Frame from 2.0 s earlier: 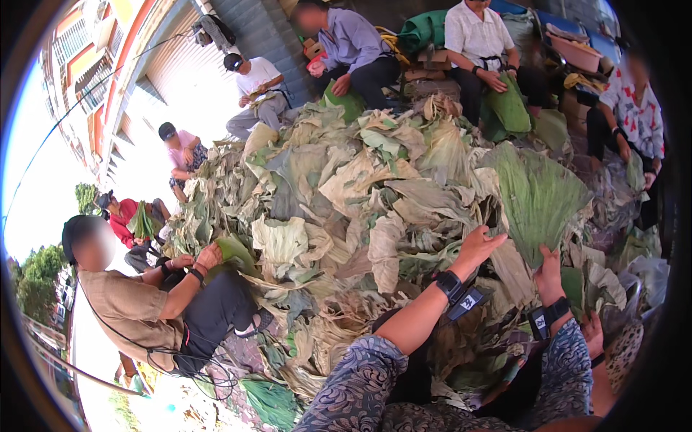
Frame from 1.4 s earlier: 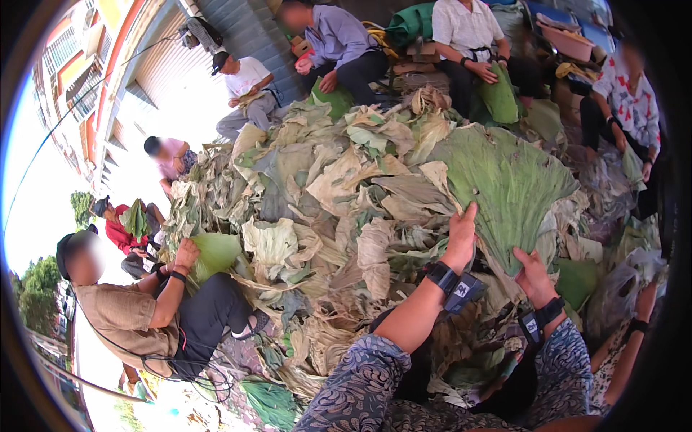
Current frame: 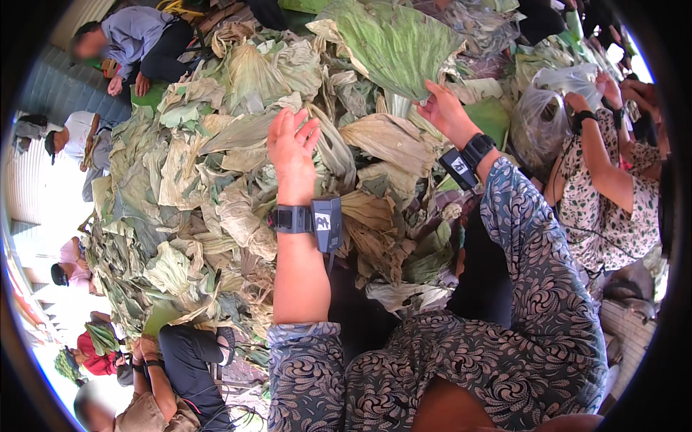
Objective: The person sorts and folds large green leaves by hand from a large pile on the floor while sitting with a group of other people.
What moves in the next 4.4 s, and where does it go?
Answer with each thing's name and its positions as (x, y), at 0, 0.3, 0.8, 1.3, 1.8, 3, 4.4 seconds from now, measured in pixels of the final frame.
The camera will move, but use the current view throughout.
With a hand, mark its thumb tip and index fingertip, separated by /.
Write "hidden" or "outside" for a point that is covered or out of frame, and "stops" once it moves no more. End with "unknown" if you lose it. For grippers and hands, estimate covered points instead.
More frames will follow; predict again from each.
green fan-shaped leaf: (391, 45) (401, 43) (388, 90) stops
large tan dried leaf: (389, 140) (389, 140) (372, 142) (361, 105) (345, 155) (372, 176) (387, 231)
left hand: (286, 112)/(290, 110) (278, 122)/(279, 116) (292, 125)/(291, 114) (290, 120)/(291, 111) (297, 126)/(301, 119) (294, 134)/(290, 152) (385, 158)/(374, 154)
right hand: (425, 81)/(420, 83) (419, 75)/(415, 79) (376, 164)/(376, 135) (377, 105)/(379, 89) (362, 112)/(352, 116) (407, 100)/(416, 112) (428, 102)/(437, 106)

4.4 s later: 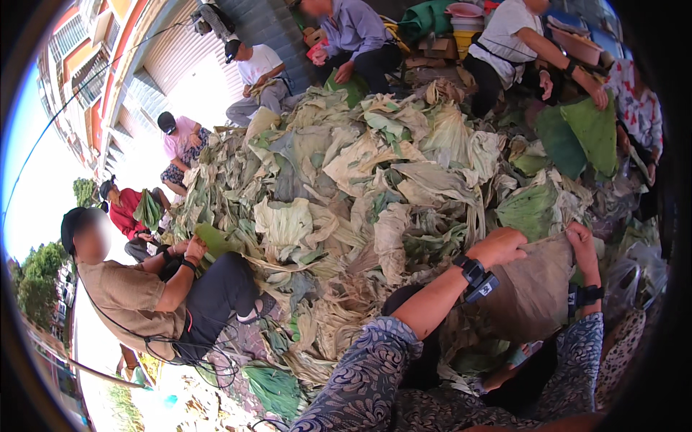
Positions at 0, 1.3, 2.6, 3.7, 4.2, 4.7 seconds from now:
large tan dried leaf: (530, 287) (440, 183) (505, 182) (505, 166) (505, 157) (510, 161)
left hand: (523, 255)/(516, 249) (454, 191)/(471, 190) (483, 208)/(480, 196) (468, 191)/(465, 184) (470, 184)/(475, 182) (470, 184)/(473, 186)
right hand: (567, 232)/(570, 238) (488, 275)/(499, 225) (531, 219)/(528, 216) (542, 221)/(543, 217) (563, 219)/(564, 217) (565, 220)/(564, 212)

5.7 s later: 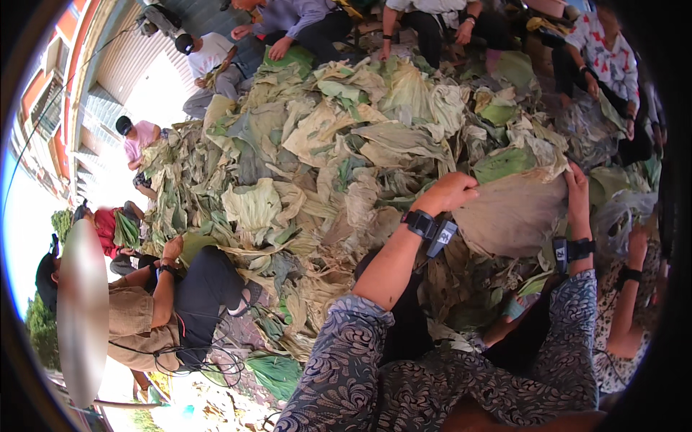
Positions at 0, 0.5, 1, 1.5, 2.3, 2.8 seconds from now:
large tan dried leaf: (512, 214) (431, 130) (416, 118) (423, 130) (435, 142) (420, 135)
yellow mottled leaf: hidden (477, 234) (477, 234) (461, 219) (466, 221) (471, 222)
left hand: (472, 194)/(462, 192) (386, 144)/(389, 150) (372, 144)/(376, 142) (391, 137)/(391, 139) (405, 132)/(406, 133) (396, 130)/(396, 132)
right hand: (560, 167)/(555, 163) (548, 181)/(542, 182) (466, 267)/(475, 255) (480, 239)/(481, 239) (463, 258)/(471, 237) (498, 223)/(494, 227)

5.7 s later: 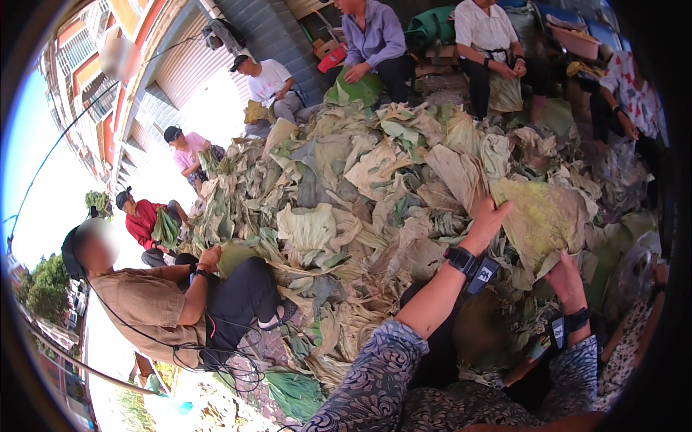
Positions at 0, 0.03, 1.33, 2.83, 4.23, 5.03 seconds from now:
yellow mottled leaf: (541, 221) (544, 225) (547, 268) (482, 200) (497, 197) (508, 208)
left hand: (510, 203)/(509, 198) (515, 206)/(514, 201) (541, 233)/(531, 237) (466, 193)/(470, 190) (489, 199)/(489, 194) (500, 201)/(501, 200)
right hand: (562, 250)/(552, 240) (564, 249)/(555, 239) (575, 255)/(570, 251) (501, 319)/(507, 312) (574, 271)/(579, 268) (566, 262)/(567, 265)

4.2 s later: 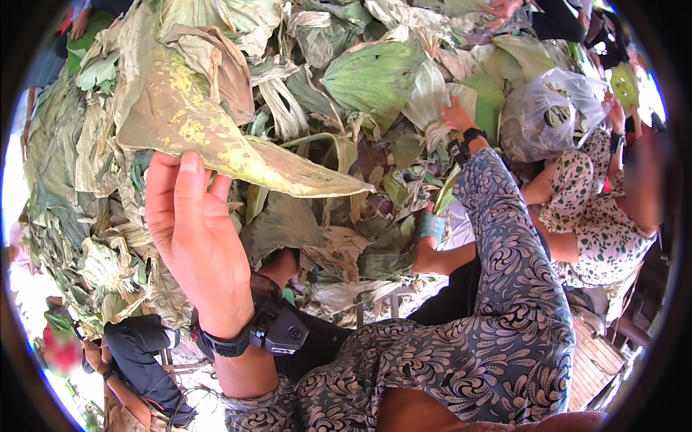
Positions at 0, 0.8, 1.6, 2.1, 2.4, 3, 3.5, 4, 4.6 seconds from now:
yellow mottled leaf: (205, 130) (253, 126) hidden hidden hidden hidden hidden hidden hidden
green veined leaf with grey edge: (427, 95) (417, 107) (424, 181) (354, 157) (360, 205) (365, 221) (305, 134) (328, 128) (330, 137)
left hand: (179, 162)/(179, 140) (210, 143)/(215, 134) (373, 183)/(371, 119) (249, 144)/(241, 108) (250, 157)/(236, 118) (191, 162)/(200, 128) (144, 162)/(167, 128) (158, 145)/(180, 117) (152, 147)/(175, 120)
right hand: (442, 105)/(447, 99) (428, 101)/(430, 103) (449, 77)/(416, 69) (496, 82)/(473, 52) (400, 119)/(399, 88) (439, 110)/(426, 108) (438, 131)/(425, 136) (390, 172)/(377, 177) (391, 203)/(368, 182)

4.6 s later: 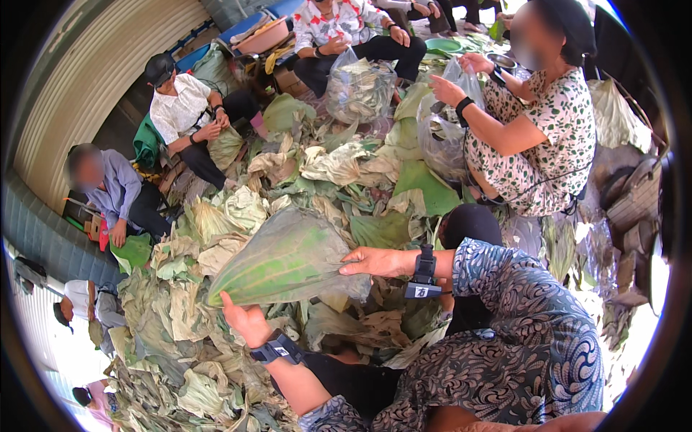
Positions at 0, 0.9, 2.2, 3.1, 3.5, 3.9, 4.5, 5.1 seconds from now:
green veined leaf with grey edge: (288, 259) (293, 261) (315, 276) (288, 257) (266, 259) (268, 271) stops
small grey leaf scrap: hidden hidden hidden (400, 337) (404, 334) (404, 320) (401, 366) (401, 366)
left hand: (220, 293)/(228, 280) (232, 280)/(236, 270) (241, 264)/(247, 261) (231, 267)/(236, 265) (212, 280)/(213, 272) (210, 287)/(210, 278) (207, 298)/(209, 290) (213, 293)/(215, 285)
right hand: (342, 274)/(339, 272) (364, 268)/(362, 267) (373, 311)/(375, 323) (400, 320)/(394, 327) (407, 341)/(403, 328) (402, 326)/(401, 313) (419, 381)/(397, 353) (440, 428)/(390, 420)

